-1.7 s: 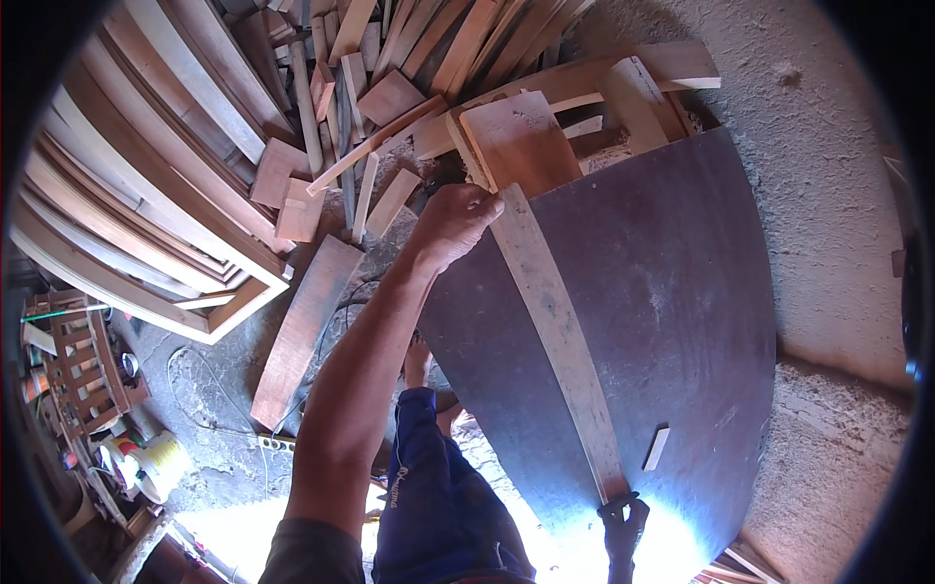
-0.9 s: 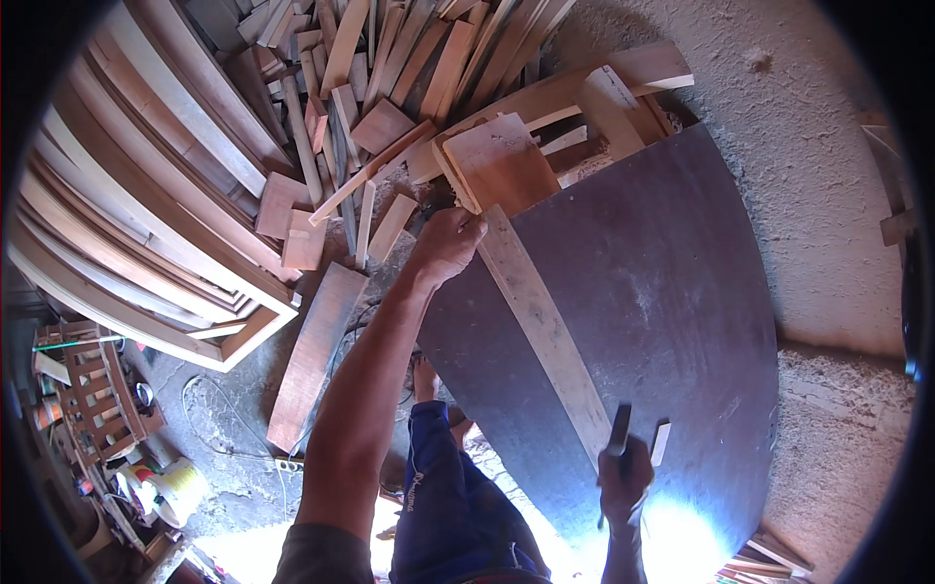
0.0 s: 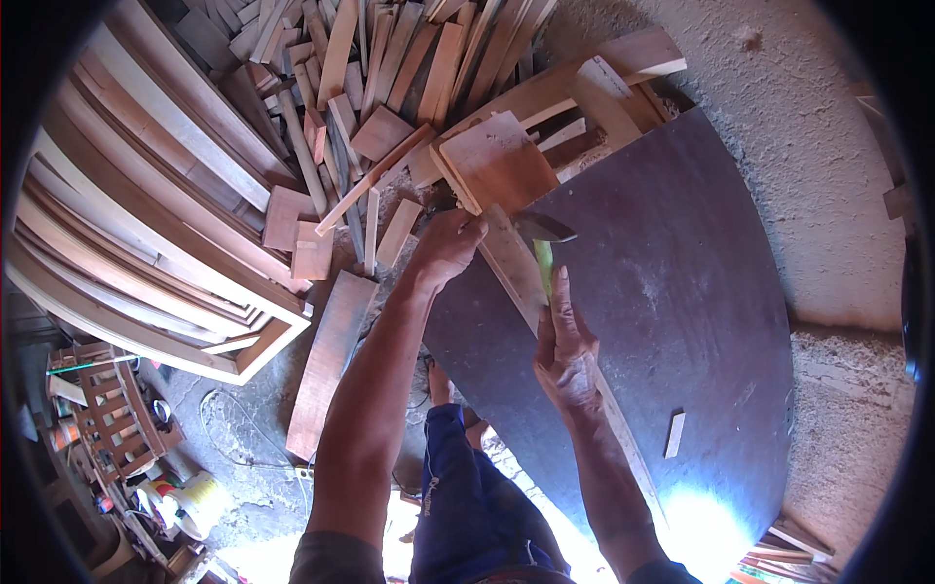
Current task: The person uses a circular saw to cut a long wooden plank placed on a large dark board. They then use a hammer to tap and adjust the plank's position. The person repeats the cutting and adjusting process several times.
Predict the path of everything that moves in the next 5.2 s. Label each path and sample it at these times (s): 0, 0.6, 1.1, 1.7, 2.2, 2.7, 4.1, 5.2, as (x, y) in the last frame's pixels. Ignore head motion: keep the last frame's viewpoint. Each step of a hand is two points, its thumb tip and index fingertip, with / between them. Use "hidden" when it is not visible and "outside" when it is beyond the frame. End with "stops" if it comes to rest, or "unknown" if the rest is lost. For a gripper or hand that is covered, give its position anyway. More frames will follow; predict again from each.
hammer with green handle: (545, 263) (543, 254) (538, 302) (578, 563) outside (489, 583) outside outside
long wooden plank: (605, 399) (605, 399) (605, 399) (605, 399) (605, 399) (605, 399) (691, 575) (692, 581)
left hand: (484, 224)/(479, 238) (478, 227)/(476, 238) (460, 218)/(467, 211) (655, 391)/(646, 337) (697, 542)/(702, 535) outside outside/(699, 583) outside/(697, 583)
right hand: (544, 312)/(561, 267) (546, 308)/(560, 259) (524, 358)/(545, 311) (554, 577)/(575, 569) outside (493, 581)/(485, 578) outside outside

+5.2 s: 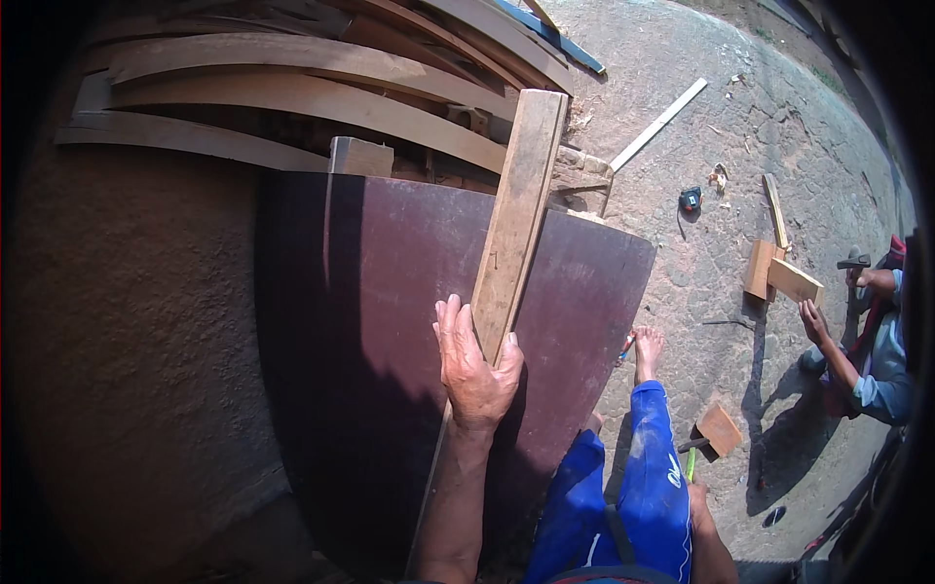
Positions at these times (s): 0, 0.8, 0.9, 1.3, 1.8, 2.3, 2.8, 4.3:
hammer with green handle: (691, 461) (692, 457) (693, 454) (705, 414) (599, 274) (540, 249) (549, 256) (448, 504)
long wooden plank: (450, 416) (450, 414) (450, 413) (451, 440) stops
left hand: (509, 340)/(467, 305) (508, 338)/(470, 305) (508, 337)/(470, 304) (513, 334)/(471, 303) (528, 326)/(482, 292) (536, 324)/(494, 290) (533, 325)/(488, 290) (408, 503)/(389, 498)
right hand: (681, 475)/(678, 471) (683, 470)/(682, 464) (684, 469)/(684, 461) (701, 441)/(702, 427) (643, 349)/(620, 290) (628, 298)/(561, 255) (618, 305)/(552, 266) (500, 521)/(454, 513)

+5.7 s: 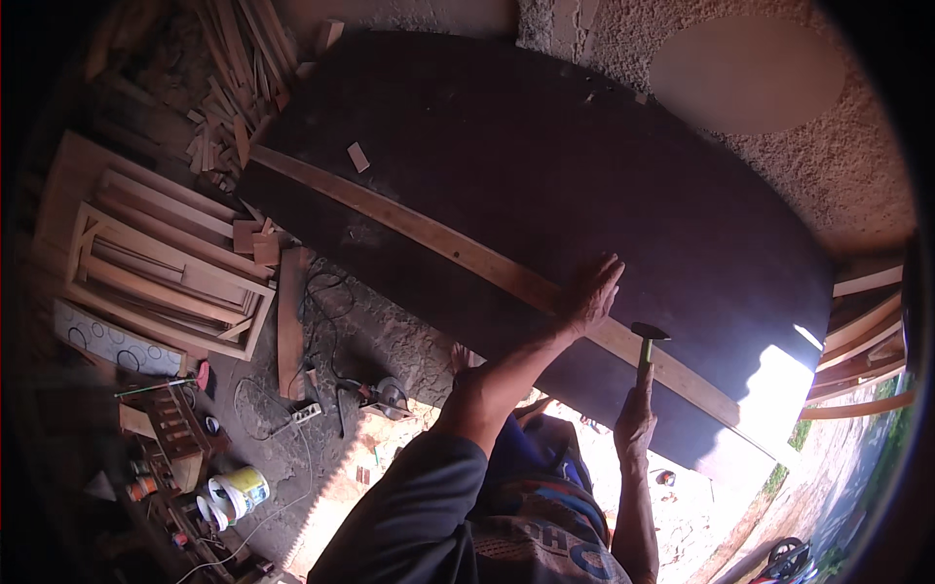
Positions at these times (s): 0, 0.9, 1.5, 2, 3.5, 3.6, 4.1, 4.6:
hammer with green handle: (646, 352) (400, 227) (379, 199) (358, 187) (567, 189) (557, 190) (570, 196) (570, 196)
left hand: (611, 288)/(617, 262) (366, 201)/(343, 186) (374, 209)/(349, 191) (370, 210)/(346, 190) (366, 304)/(365, 300) (362, 343)/(361, 346) (327, 413)/(333, 414) (292, 384)/(300, 387)
right hand: (633, 395)/(652, 365) (436, 279)/(433, 242) (411, 245)/(407, 214) (386, 235)/(380, 199) (597, 213)/(595, 189) (572, 206)/(573, 183) (337, 213)/(330, 197) (274, 311)/(275, 305)

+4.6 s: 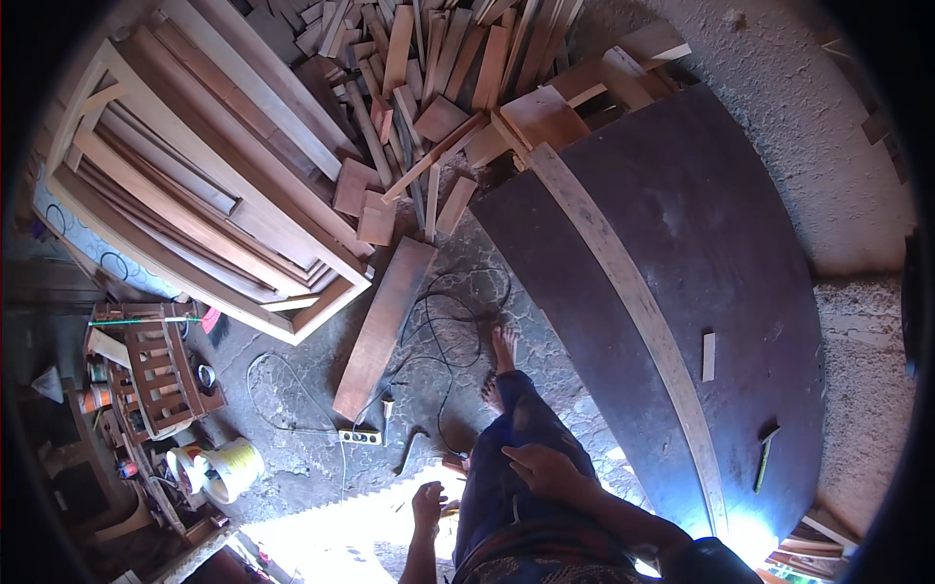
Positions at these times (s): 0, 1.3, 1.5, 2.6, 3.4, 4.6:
left hand: (437, 485)/(439, 484) (418, 424)/(421, 426) (415, 427)/(420, 427) (629, 491)/(642, 506) (651, 385)/(685, 390) (678, 385)/(717, 387)
right hand: (514, 467)/(505, 449) (485, 377)/(480, 367) (471, 360)/(467, 350) (351, 263)/(352, 262) (396, 435)/(397, 433) (458, 429)/(460, 434)

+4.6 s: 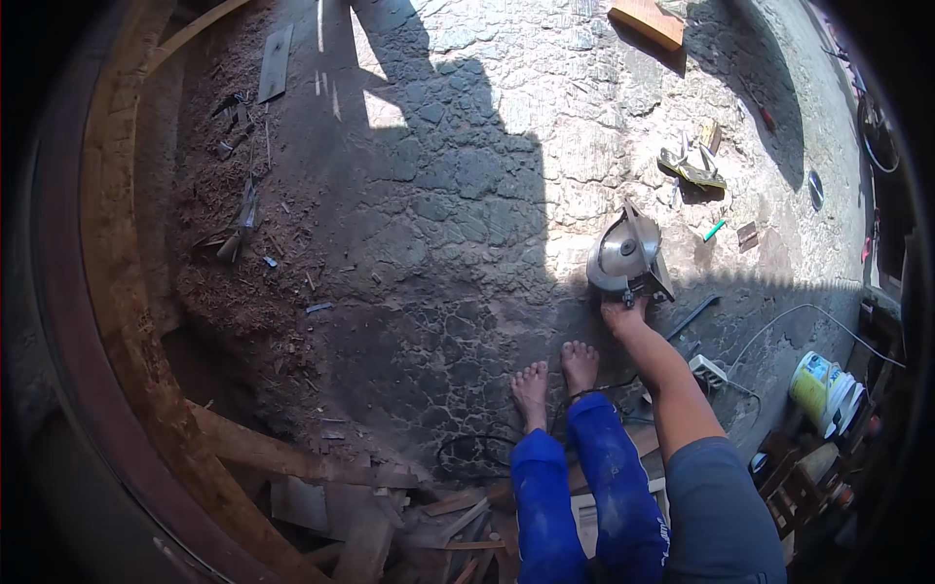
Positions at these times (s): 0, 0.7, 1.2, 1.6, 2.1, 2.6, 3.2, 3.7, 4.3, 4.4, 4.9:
red and grey circular saw: (628, 263) outside outside outside outside outside outside outside outside stops
left hand: (236, 582)/(167, 543) outside outside outside outside outside outside outside/(279, 583) outside/(278, 573) outside/(279, 576) outside/(272, 575)
right hand: (606, 306)/(609, 289) outside/(641, 548) outside outside outside outside outside outside outside outside outside

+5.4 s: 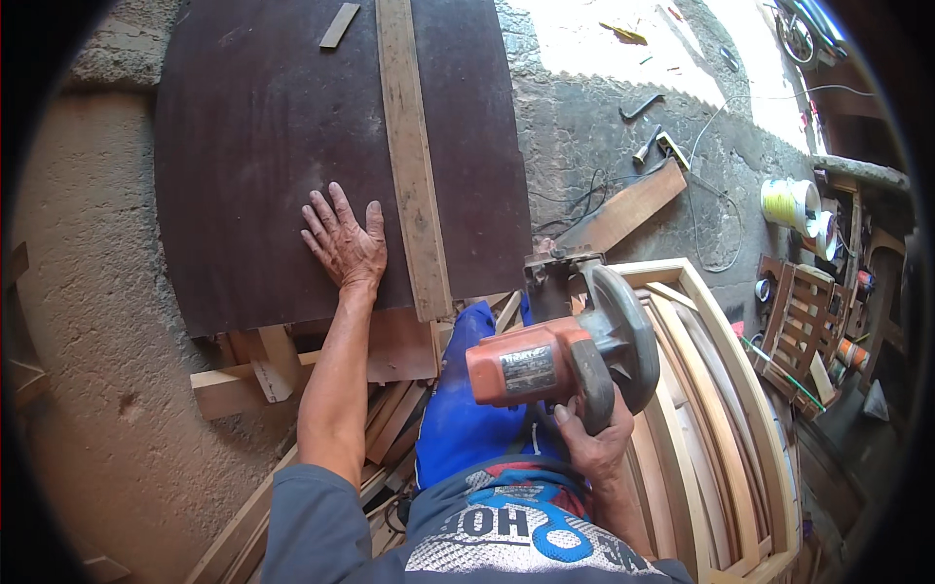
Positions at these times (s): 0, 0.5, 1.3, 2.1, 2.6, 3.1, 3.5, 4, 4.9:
red and grey circular saw: (567, 355) (529, 375) (485, 361) (481, 363) (474, 360) (478, 361) (476, 358) stops
left hand: (376, 205)/(331, 185) (401, 241)/(381, 213) (410, 377)/(410, 350) (423, 380)/(416, 351) (414, 371)/(410, 346) (418, 373)/(411, 344) (416, 370)/(412, 344) (411, 369)/(410, 345) (408, 370)/(408, 343)
right hand: (558, 412)/(577, 375) (514, 437)/(538, 393) (480, 425)/(497, 403) (491, 424)/(510, 381) (478, 423)/(502, 377) (487, 422)/(511, 375) (485, 418)/(512, 371) (476, 420)/(505, 365) (474, 421)/(486, 396)

